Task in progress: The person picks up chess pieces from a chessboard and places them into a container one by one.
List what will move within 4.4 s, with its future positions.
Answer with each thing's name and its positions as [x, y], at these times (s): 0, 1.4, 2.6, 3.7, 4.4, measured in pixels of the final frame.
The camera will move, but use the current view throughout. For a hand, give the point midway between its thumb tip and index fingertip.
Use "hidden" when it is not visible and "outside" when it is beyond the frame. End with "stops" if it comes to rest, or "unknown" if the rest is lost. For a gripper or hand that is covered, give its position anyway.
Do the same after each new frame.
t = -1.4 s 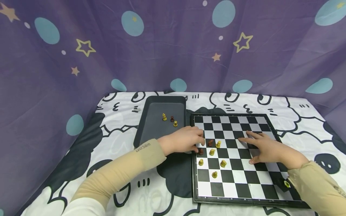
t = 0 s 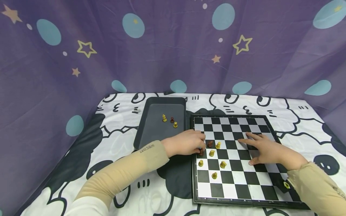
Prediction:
dark brown chess piece: [201, 153] [202, 150] hidden [168, 121] hidden
left hand: [197, 152] [198, 150] [176, 122] [165, 121] [168, 121]

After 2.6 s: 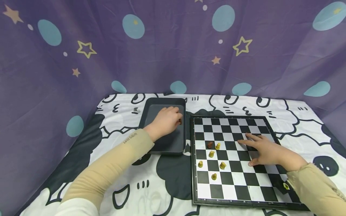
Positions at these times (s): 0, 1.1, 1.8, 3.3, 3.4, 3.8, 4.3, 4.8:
left hand: [176, 122] [165, 122] [168, 121] [163, 124] [163, 124] [163, 125] [163, 124] [164, 121]

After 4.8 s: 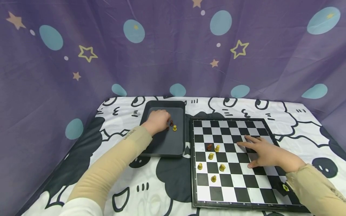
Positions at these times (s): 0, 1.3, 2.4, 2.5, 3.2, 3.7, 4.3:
left hand: [164, 123] [183, 127] [204, 142] [204, 142] [205, 147] stops

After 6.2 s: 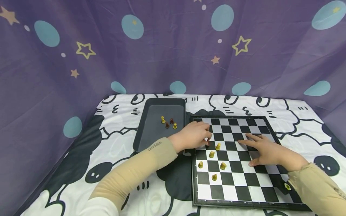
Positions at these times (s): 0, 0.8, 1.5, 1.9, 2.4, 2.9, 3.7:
left hand: [205, 143] [199, 141] [190, 137] [182, 135] [172, 133] [164, 129] [158, 126]

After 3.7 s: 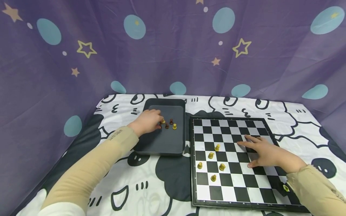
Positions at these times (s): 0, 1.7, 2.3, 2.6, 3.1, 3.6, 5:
left hand: [158, 126] [157, 127] [155, 127] [155, 126] [157, 124] [159, 124] [182, 134]

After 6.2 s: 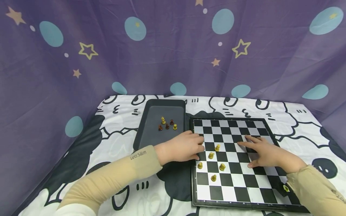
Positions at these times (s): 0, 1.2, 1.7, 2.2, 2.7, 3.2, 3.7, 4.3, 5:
yellow chess pawn: [200, 165] [201, 165] [201, 166] [201, 165] [201, 165] [200, 162] [198, 156] [192, 147] [185, 135]
left hand: [194, 157] [197, 168] [197, 167] [196, 167] [197, 167] [197, 163] [194, 157] [187, 149] [180, 137]

